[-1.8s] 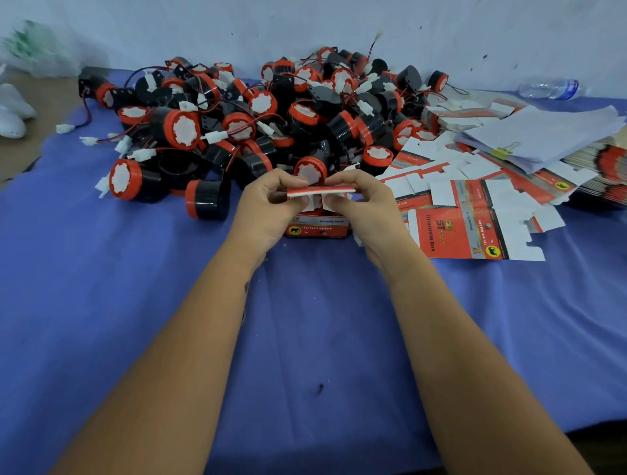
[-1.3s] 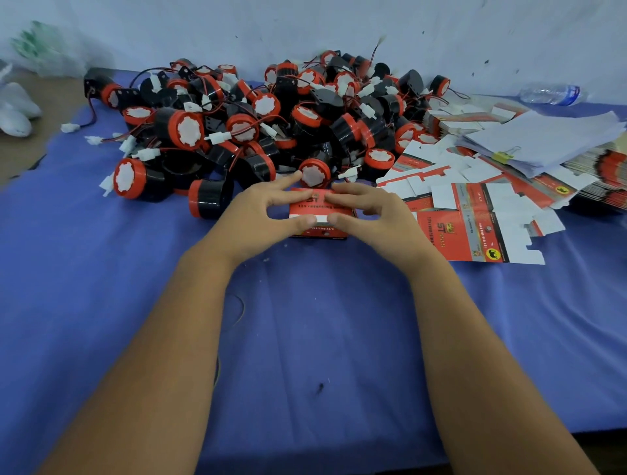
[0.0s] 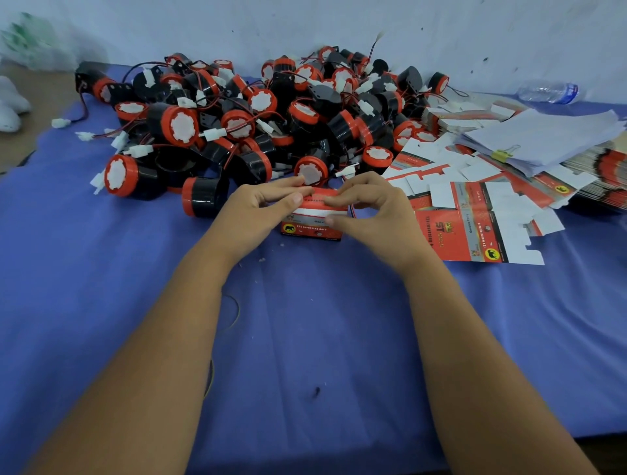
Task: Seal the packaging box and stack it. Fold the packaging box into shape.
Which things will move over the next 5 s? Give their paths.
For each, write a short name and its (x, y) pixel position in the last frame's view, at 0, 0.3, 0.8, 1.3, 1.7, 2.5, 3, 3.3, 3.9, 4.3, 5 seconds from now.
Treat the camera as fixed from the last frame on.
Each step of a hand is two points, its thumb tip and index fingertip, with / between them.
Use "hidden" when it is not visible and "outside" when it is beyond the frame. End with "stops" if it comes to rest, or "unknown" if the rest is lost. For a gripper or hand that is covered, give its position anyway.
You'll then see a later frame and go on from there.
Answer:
red packaging box: (313, 214) (313, 214) (319, 212) (322, 212) (316, 209) (204, 213) (96, 229) (87, 234) (8, 218) stops
left hand: (301, 196)/(315, 183) (300, 200)/(311, 185) (311, 225)/(315, 194) (311, 219)/(318, 196) (297, 200)/(302, 201) (206, 228)/(207, 187) (4, 226)/(63, 194) (115, 222)/(111, 188) (144, 180)/(143, 137) (171, 165)/(175, 138) (286, 197)/(290, 203)
right hand: (327, 217)/(327, 201) (328, 219)/(328, 205) (326, 214)/(327, 205) (326, 214)/(326, 200) (356, 209)/(339, 205) (275, 194)/(263, 173) (196, 234)/(177, 221) (194, 239)/(176, 231) (204, 235)/(190, 230) (288, 192)/(278, 183) (397, 214)/(405, 186)

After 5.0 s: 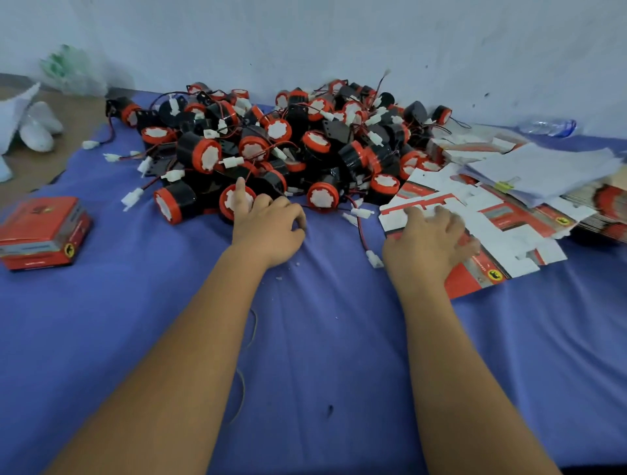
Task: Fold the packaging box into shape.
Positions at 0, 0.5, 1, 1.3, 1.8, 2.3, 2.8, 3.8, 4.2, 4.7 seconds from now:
red and white folding box: (480, 255) (470, 253) (308, 193) (291, 183) (299, 189) (297, 188) (292, 188) (275, 187) (299, 186) (322, 190)
flat red and white box blank: hidden hidden (353, 206) (340, 183) (380, 204) (429, 203) (415, 201) stops
left hand: (298, 220)/(302, 226) (288, 217)/(298, 223) (279, 202)/(289, 191) (267, 191)/(265, 172) (267, 190)/(271, 178) (264, 190)/(267, 171) (278, 165)/(256, 157) (256, 167)/(241, 142) (265, 182)/(278, 147) (305, 183)/(298, 150)
right hand: (403, 239)/(411, 213) (419, 206)/(417, 210) (284, 243)/(279, 230) (355, 205)/(361, 192) (399, 188)/(381, 198) (367, 187)/(362, 181) (329, 209)/(325, 213) (317, 245)/(311, 222) (314, 219)/(334, 170) (332, 193)/(352, 166)

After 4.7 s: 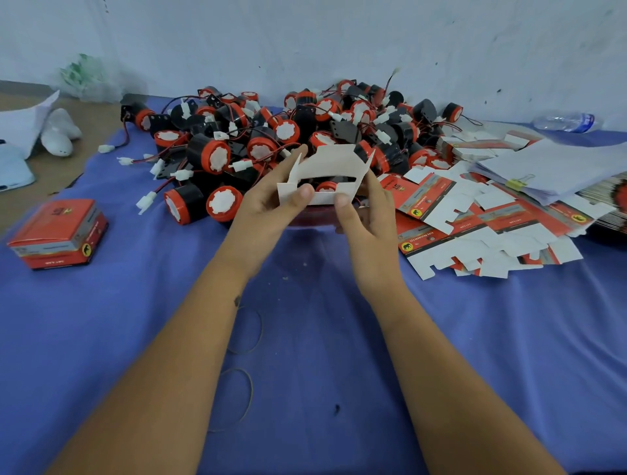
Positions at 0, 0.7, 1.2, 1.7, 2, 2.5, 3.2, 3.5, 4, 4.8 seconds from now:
red and white folding box: (325, 186) (324, 208) (328, 210) (326, 209) (322, 209) (330, 212) (328, 219) (324, 218) (325, 220) (342, 203)
left hand: (312, 182)/(305, 150) (314, 198)/(306, 181) (306, 204)/(299, 160) (306, 200)/(307, 158) (303, 195)/(323, 186) (305, 201)/(321, 179) (302, 196)/(321, 197) (310, 205)/(315, 189) (310, 212)/(318, 193) (323, 211)/(299, 164)
right hand: (339, 192)/(359, 165) (344, 200)/(345, 205) (350, 197)/(358, 189) (352, 191)/(353, 174) (348, 197)/(342, 178) (350, 200)/(342, 180) (343, 206)/(338, 200) (334, 213)/(334, 186) (332, 221)/(336, 193) (356, 192)/(371, 172)

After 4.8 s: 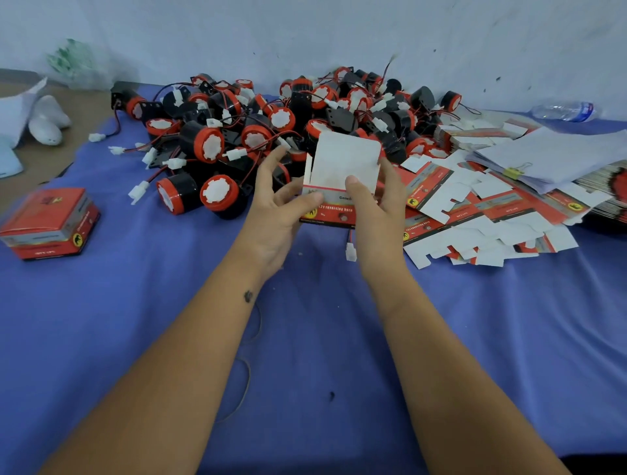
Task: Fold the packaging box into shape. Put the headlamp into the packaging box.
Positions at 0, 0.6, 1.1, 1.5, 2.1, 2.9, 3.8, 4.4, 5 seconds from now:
red and white folding box: (338, 191) (298, 193) (282, 193) (285, 193) (312, 220) (315, 215) (304, 213) (317, 210) (321, 213)
black and red wired headlamp: (327, 176) (327, 176) (327, 176) (336, 169) (301, 193) (309, 201) (300, 200) (322, 176) (309, 192)
left hand: (319, 200)/(294, 152) (296, 205)/(276, 153) (264, 209)/(254, 167) (267, 209)/(257, 165) (296, 227)/(297, 177) (297, 226)/(295, 182) (313, 231)/(304, 185) (299, 221)/(295, 172) (308, 227)/(301, 177)
right hand: (352, 180)/(367, 159) (369, 201)/(368, 182) (351, 185)/(358, 151) (332, 180)/(349, 174) (336, 210)/(313, 175) (353, 192)/(338, 171) (311, 195)/(331, 177) (355, 197)/(362, 184) (341, 185)/(358, 187)

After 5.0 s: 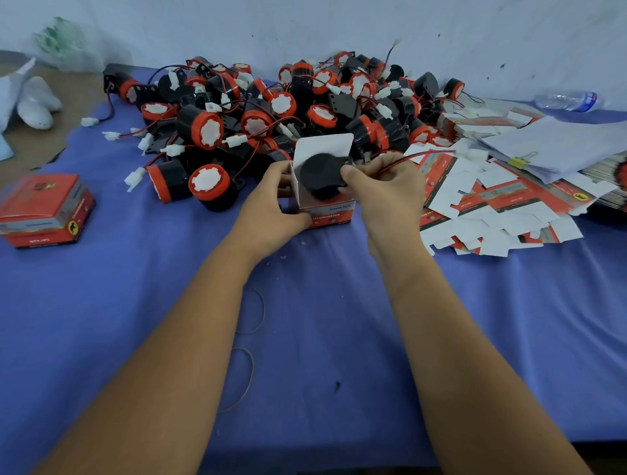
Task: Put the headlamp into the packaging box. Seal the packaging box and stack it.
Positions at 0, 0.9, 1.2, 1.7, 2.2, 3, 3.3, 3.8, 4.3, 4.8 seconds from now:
black and red wired headlamp: (322, 175) (297, 143) (303, 142) (312, 162) (320, 183) (318, 197) (317, 187) stops
left hand: (311, 216)/(303, 164) (300, 153)/(282, 120) (315, 162)/(292, 115) (323, 180)/(309, 123) (321, 193)/(316, 172) (321, 201)/(326, 196) (322, 199)/(322, 195) (324, 201)/(307, 167) (321, 198)/(302, 169) (293, 177)/(301, 158)
right hand: (346, 172)/(364, 175) (384, 132)/(371, 144) (419, 132)/(416, 126) (379, 141)/(370, 134) (372, 146)/(366, 149) (339, 167)/(337, 153) (348, 164)/(335, 158) (343, 174)/(326, 175) (344, 180)/(326, 173) (339, 187)/(318, 167)

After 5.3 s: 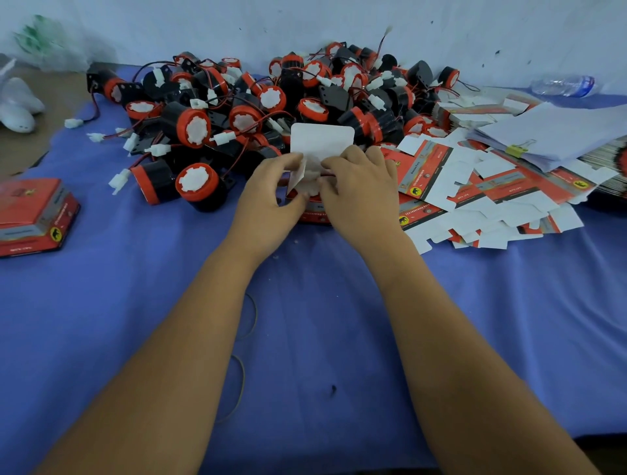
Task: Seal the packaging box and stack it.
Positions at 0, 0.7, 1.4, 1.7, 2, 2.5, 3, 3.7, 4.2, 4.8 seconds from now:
red and white folding box: (313, 198) (325, 203) (328, 205) (328, 206) (328, 204) (325, 201) (324, 204) (326, 205) stops
left hand: (304, 190)/(305, 156) (305, 192)/(316, 180) (305, 192)/(308, 183) (308, 200)/(321, 193) (318, 205)/(327, 197) (316, 201)/(332, 171) (320, 201)/(336, 183) (331, 194)/(329, 194) (322, 194)/(327, 165) (325, 188)/(331, 170)
right hand: (327, 170)/(325, 162) (349, 175)/(339, 173) (355, 173)/(344, 180) (349, 176)/(339, 183) (354, 180)/(336, 181) (354, 183)/(346, 163) (347, 179)/(350, 162) (344, 177)/(338, 168) (337, 180)/(333, 170) (350, 175)/(348, 169)

